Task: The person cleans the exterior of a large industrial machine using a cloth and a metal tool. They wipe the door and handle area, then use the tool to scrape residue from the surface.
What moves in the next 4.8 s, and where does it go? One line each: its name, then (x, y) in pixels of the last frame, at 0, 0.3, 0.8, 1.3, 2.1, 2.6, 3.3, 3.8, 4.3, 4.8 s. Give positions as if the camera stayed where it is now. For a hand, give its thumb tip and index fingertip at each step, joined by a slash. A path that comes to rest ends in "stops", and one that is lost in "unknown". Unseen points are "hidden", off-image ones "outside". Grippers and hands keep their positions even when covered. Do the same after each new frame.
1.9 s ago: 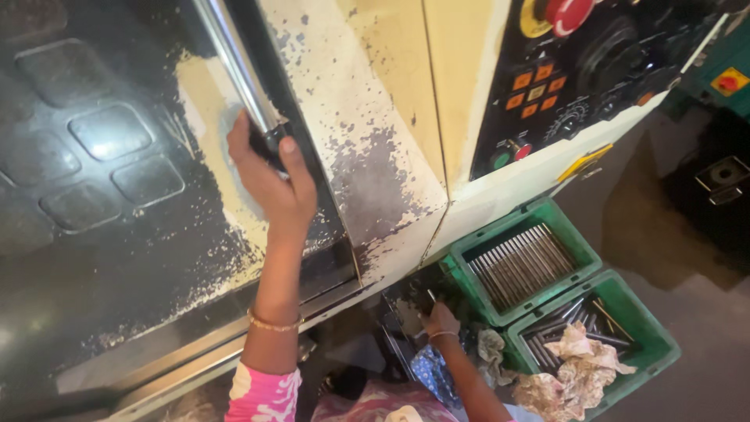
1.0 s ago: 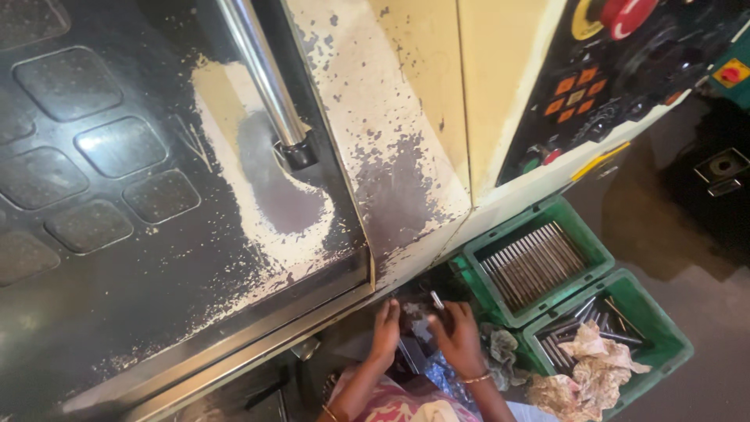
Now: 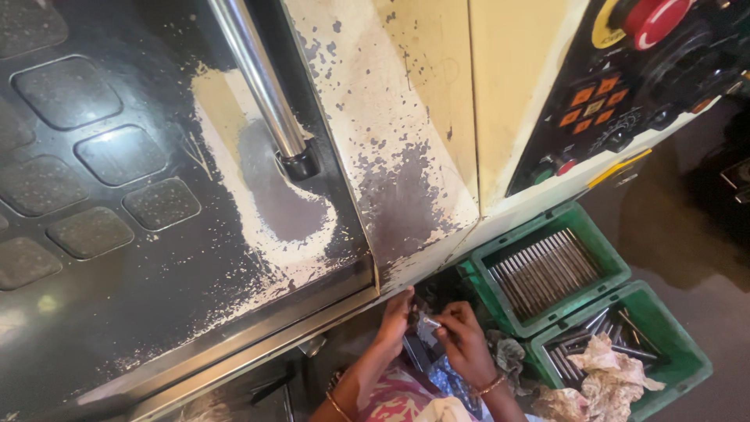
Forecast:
steel rod: hidden hidden hidden hidden hidden hidden hidden hidden (651, 288) (497, 211)
left hand: (409, 287)/(413, 304) (418, 293)/(423, 313) (378, 303)/(383, 314) (374, 307)/(374, 312) (432, 318)/(429, 309) (393, 310)/(399, 314) (302, 252)/(304, 232) (351, 152)/(274, 106) (365, 146)/(295, 105) (360, 147)/(313, 109)
right hand: (440, 330)/(436, 320) (438, 331)/(436, 325) (495, 282)/(499, 276) (512, 287)/(516, 277) (536, 327)/(526, 301) (592, 313)/(599, 308) (588, 298)/(604, 309) (637, 278)/(637, 273) (668, 287)/(651, 265) (515, 217)/(506, 213)

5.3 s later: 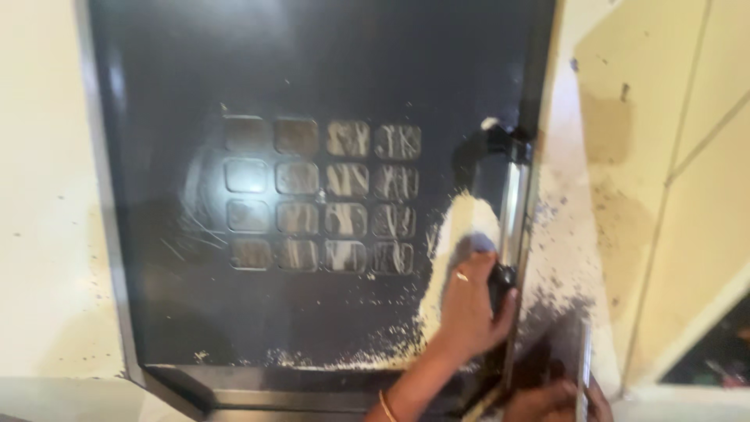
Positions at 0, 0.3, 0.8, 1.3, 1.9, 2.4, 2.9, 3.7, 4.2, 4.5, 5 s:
steel rod: (584, 373) (590, 359) (645, 332) (585, 199) (548, 210) (551, 216) (555, 217) stops
right hand: (575, 377)/(587, 380) (566, 355)/(579, 357) (639, 335)/(647, 333) (574, 209)/(580, 200) (543, 217)/(539, 202) (544, 224)/(542, 209) (549, 230)/(546, 211) (557, 226)/(553, 212) stops

